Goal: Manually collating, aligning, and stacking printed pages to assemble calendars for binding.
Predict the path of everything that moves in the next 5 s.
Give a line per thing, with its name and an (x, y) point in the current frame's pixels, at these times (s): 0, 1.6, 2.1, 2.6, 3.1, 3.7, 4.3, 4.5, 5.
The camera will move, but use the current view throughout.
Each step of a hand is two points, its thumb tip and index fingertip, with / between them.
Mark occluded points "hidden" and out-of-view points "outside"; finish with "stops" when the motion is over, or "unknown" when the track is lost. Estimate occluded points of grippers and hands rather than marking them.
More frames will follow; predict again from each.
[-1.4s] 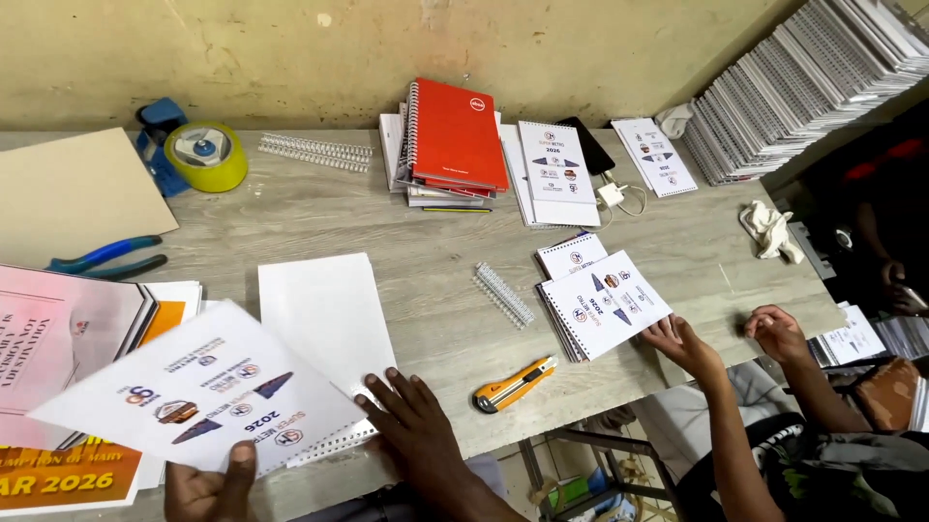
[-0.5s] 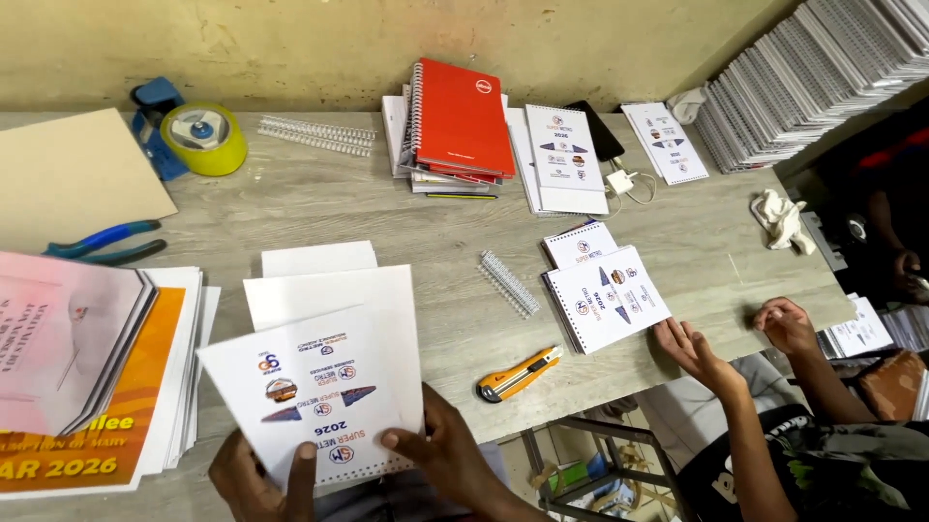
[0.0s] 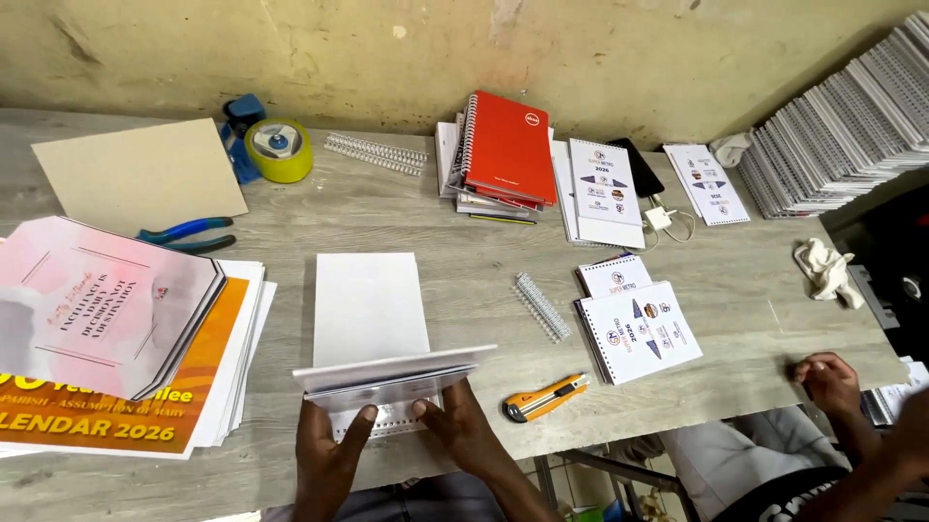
Super Metro 2026 calendar page set: (392, 391) (372, 398) stops
white calendar backing board: (395, 364) (367, 305) stops
white wire binding coil: (541, 307) (531, 299) (533, 310) (514, 296) (514, 296) (459, 394) (489, 338) (461, 326) (537, 254)
left hand: (371, 410)/(341, 372) (342, 469)/(347, 455) (301, 462)/(326, 460) unknown
right hand: (414, 399)/(416, 362) (532, 324)/(532, 319) (549, 315)/(550, 320) (541, 307)/(544, 298) (538, 286)/(535, 267) (480, 382)/(456, 366) (532, 341)/(522, 320) (530, 339)/(524, 324) (544, 288)/(551, 270)

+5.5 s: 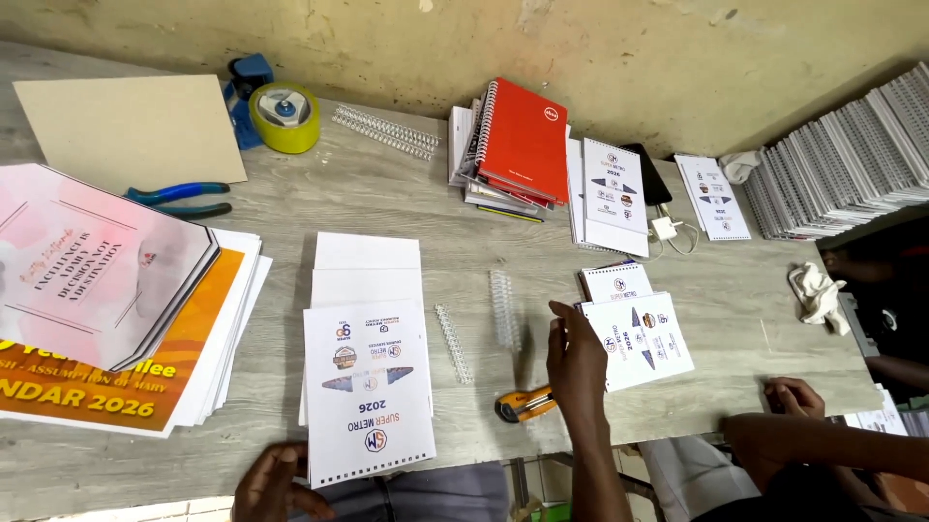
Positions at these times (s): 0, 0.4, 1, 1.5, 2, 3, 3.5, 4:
white wire binding coil: hidden (440, 278) (482, 305) (514, 400) (345, 479) (374, 476) (381, 473) (382, 474)
left hand: (290, 450)/(313, 456) (290, 451)/(315, 458) (288, 482)/(302, 454) (339, 487)/(303, 446) (337, 501)/(303, 456) (332, 474)/(336, 479) (334, 474)/(336, 467) (335, 482)/(343, 497)
right hand: (555, 327)/(553, 306) (478, 337)/(470, 329) (494, 320)/(480, 316) (513, 412)/(498, 383) (353, 483)/(355, 463) (363, 480)/(353, 486) (350, 475)/(350, 478) (360, 473)/(352, 488)

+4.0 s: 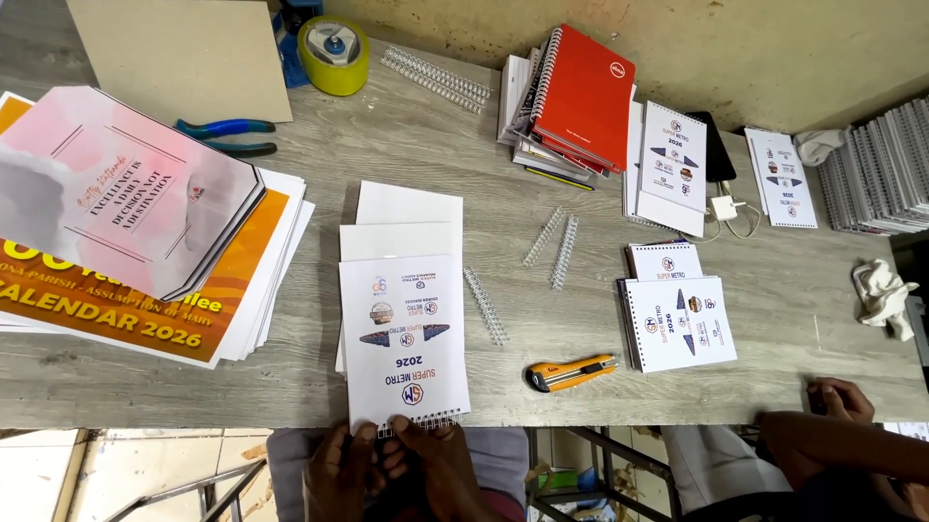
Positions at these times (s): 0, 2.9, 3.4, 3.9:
Super Metro 2026 calendar page set: (404, 341) (679, 168) stops
Super Metro 2026 calendar page set: (679, 322) (708, 313) (717, 319) (651, 300)
right hand: (395, 421)/(386, 434) (633, 327)/(663, 314) (676, 324)/(680, 315) (729, 364)/(703, 345)

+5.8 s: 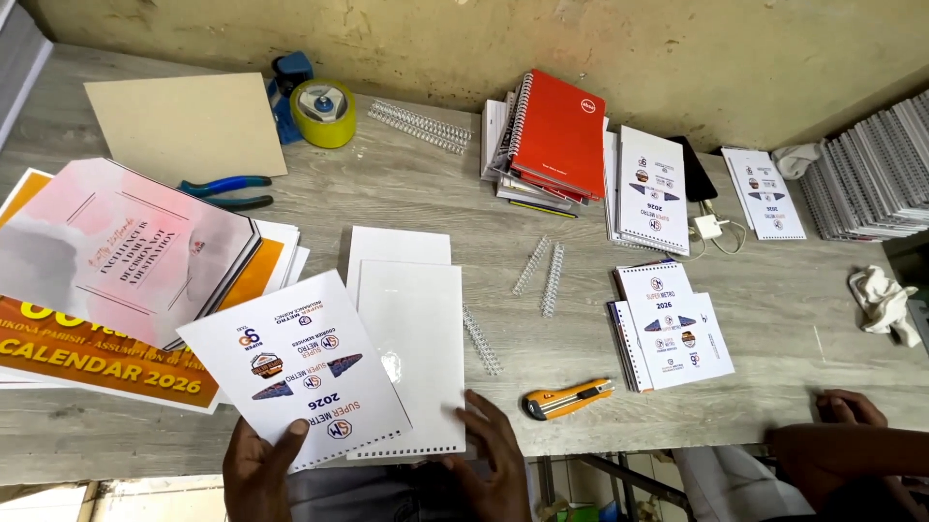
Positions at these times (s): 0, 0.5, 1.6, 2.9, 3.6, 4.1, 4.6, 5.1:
Super Metro 2026 calendar page set: (298, 374) (392, 382) (416, 406) (401, 371) stops
white calendar backing board: (414, 355) (409, 288) (424, 385) (401, 276) stops
white wire binding coil: (530, 265) (530, 265) (530, 265) (521, 268) (402, 419) (373, 453) (369, 456) (391, 455)
left hand: (305, 421)/(281, 388) (366, 426)/(346, 391) (385, 397)/(390, 385) (356, 443)/(363, 432) (358, 463)/(337, 425) (359, 471)/(331, 425) (362, 470)/(357, 442) (357, 458)/(360, 458)
right hand: (447, 455)/(456, 411) (434, 426)/(438, 406) (435, 389)/(434, 385) (529, 279)/(515, 260) (414, 432)/(400, 411) (377, 462)/(365, 449) (379, 466)/(364, 451) (372, 501)/(365, 492)

